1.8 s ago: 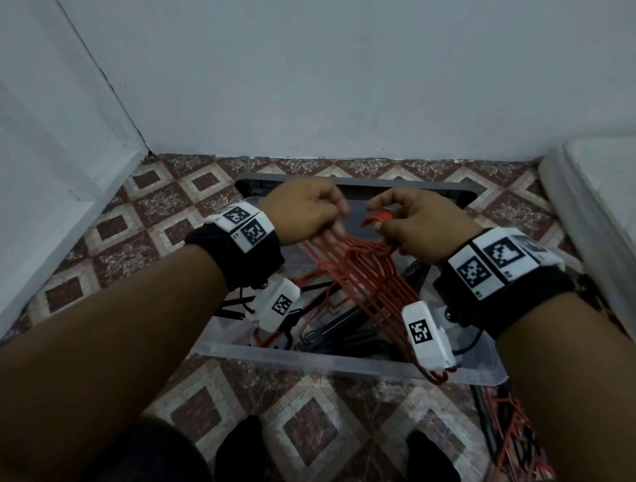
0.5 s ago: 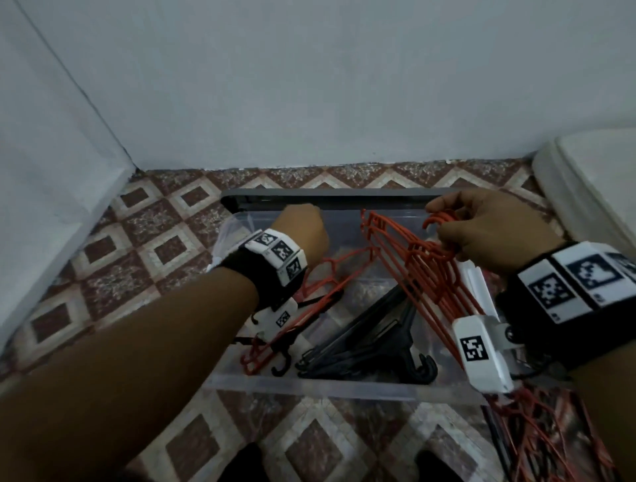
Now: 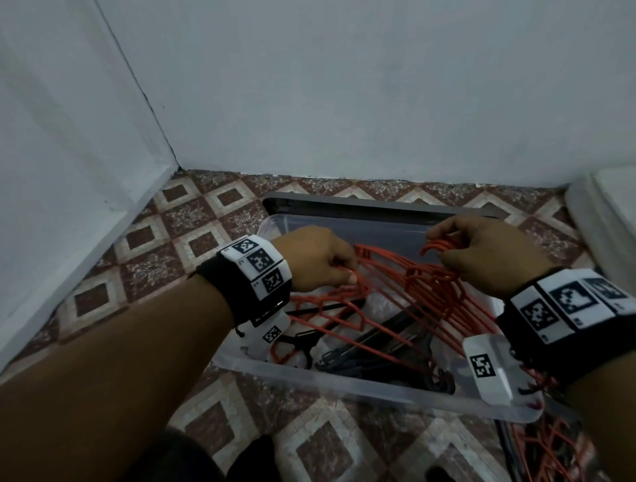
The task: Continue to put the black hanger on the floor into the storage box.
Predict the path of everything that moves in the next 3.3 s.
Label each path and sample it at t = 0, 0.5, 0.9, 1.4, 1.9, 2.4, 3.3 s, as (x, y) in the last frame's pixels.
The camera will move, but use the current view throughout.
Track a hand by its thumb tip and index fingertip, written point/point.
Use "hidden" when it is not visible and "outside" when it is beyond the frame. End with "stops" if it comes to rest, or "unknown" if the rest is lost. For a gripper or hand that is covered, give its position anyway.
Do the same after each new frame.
bunch of red hangers: (429, 288) (406, 300) (393, 292) (425, 285) (432, 287) (422, 277) (367, 242)
red hanger: (343, 318) (370, 307) (365, 314) hidden hidden hidden hidden
black hanger: (303, 340) (303, 340) (303, 340) (303, 340) (348, 342) (341, 343) (341, 343)
left hand: (356, 274)/(354, 275) (391, 268)/(393, 260) (322, 238)/(307, 244) (278, 341)/(277, 332) (318, 356)/(303, 350) (330, 243)/(331, 203) (320, 221)/(329, 207)
right hand: (440, 253)/(428, 238) (401, 266)/(387, 248) (412, 257)/(397, 233) (443, 252)/(427, 232) (451, 250)/(434, 232) (439, 241)/(424, 222) (404, 262)/(426, 273)

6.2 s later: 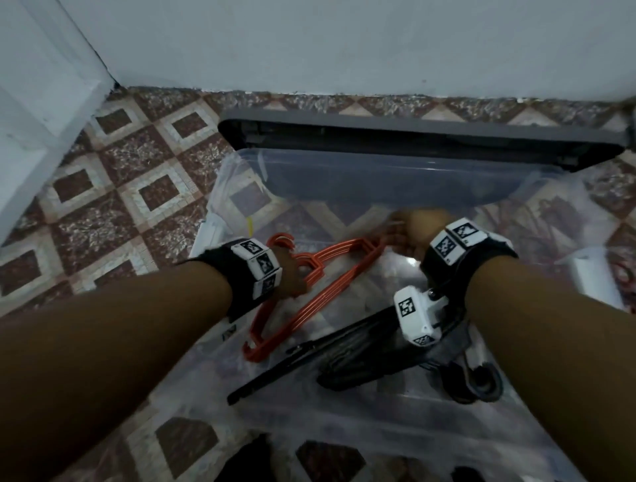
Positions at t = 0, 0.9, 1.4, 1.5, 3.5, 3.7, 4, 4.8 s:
black hanger: (308, 356) (369, 280) (525, 220) (516, 228) hidden hidden hidden (572, 415)
left hand: (307, 287)/(284, 286) (371, 28)/(320, 80) (330, 142)/(339, 147) (331, 189)/(345, 189) unknown
right hand: (392, 217)/(385, 221) (540, 240)/(536, 246) (578, 252)/(569, 284) (562, 276)/(563, 304) unknown

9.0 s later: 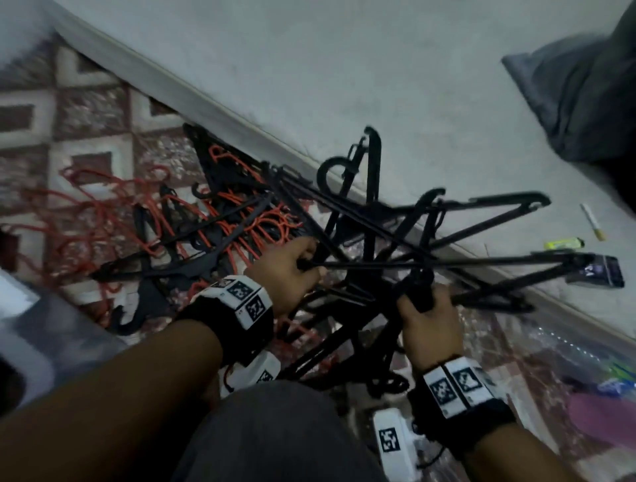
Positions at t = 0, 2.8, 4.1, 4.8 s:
bunch of black hangers: (388, 258) hidden outside outside

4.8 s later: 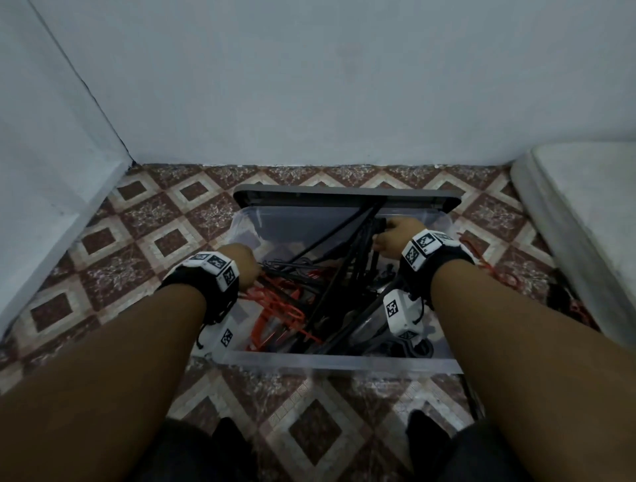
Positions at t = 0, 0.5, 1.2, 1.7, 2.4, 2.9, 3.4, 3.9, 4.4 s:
bunch of black hangers: (338, 278) (340, 291) (354, 278) (354, 278) (354, 278) (354, 278) (416, 252) (434, 226) (416, 209)
black hanger: hidden (353, 230) (394, 221) (449, 223) (449, 204) (423, 236) hidden hidden hidden
black hanger: hidden hidden hidden hidden (331, 219) (367, 230) hidden hidden hidden
black hanger: hidden hidden hidden hidden hidden hidden hidden (353, 246) (324, 208)
left hand: (258, 267)/(252, 279) (344, 256)/(335, 259) (355, 226)/(345, 233) (338, 281)/(332, 276) (294, 200)/(298, 214) (318, 206)/(322, 223) (336, 276)/(318, 276) (340, 262)/(335, 264) (301, 201)/(310, 210)
right hand: (373, 239)/(374, 243) (368, 187)/(362, 186) (450, 173)/(451, 187) (476, 179)/(467, 174) (497, 169)/(475, 156) (443, 176)/(426, 171) (431, 197)/(427, 189) (472, 172)/(459, 174) (476, 154)/(456, 155)

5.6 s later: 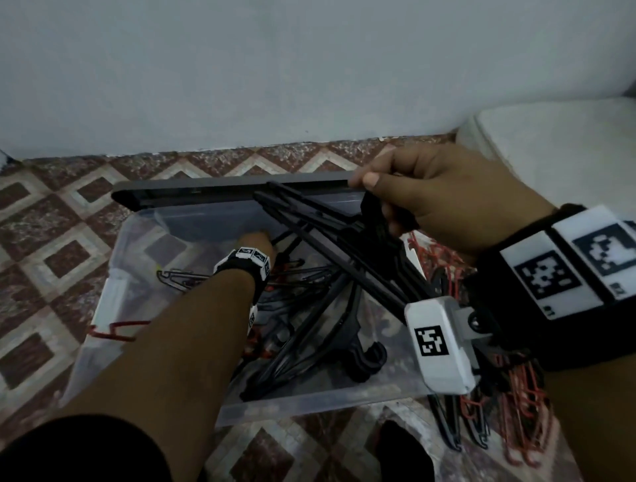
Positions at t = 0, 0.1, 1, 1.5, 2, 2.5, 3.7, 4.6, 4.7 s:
bunch of black hangers: (363, 248) (361, 250) (372, 271) (367, 257) (305, 278) (256, 239) (302, 254) (319, 219) (332, 238)
black hanger: (283, 248) (276, 243) (250, 240) (291, 281) hidden hidden hidden hidden hidden
left hand: (271, 246)/(266, 244) (256, 239)/(257, 243) (190, 216)/(198, 232) (234, 242)/(238, 257) (290, 285)/(294, 294) (236, 230)/(247, 236) (281, 232)/(261, 252) (283, 250)/(268, 239) (283, 260)/(269, 247)
right hand: (365, 173)/(356, 187) (368, 165)/(358, 184) (359, 147)/(351, 191) (344, 197)/(344, 189) (283, 214)/(269, 215) (322, 204)/(321, 191) (338, 203)/(332, 226) (361, 179)/(368, 206) (364, 184)/(369, 184)

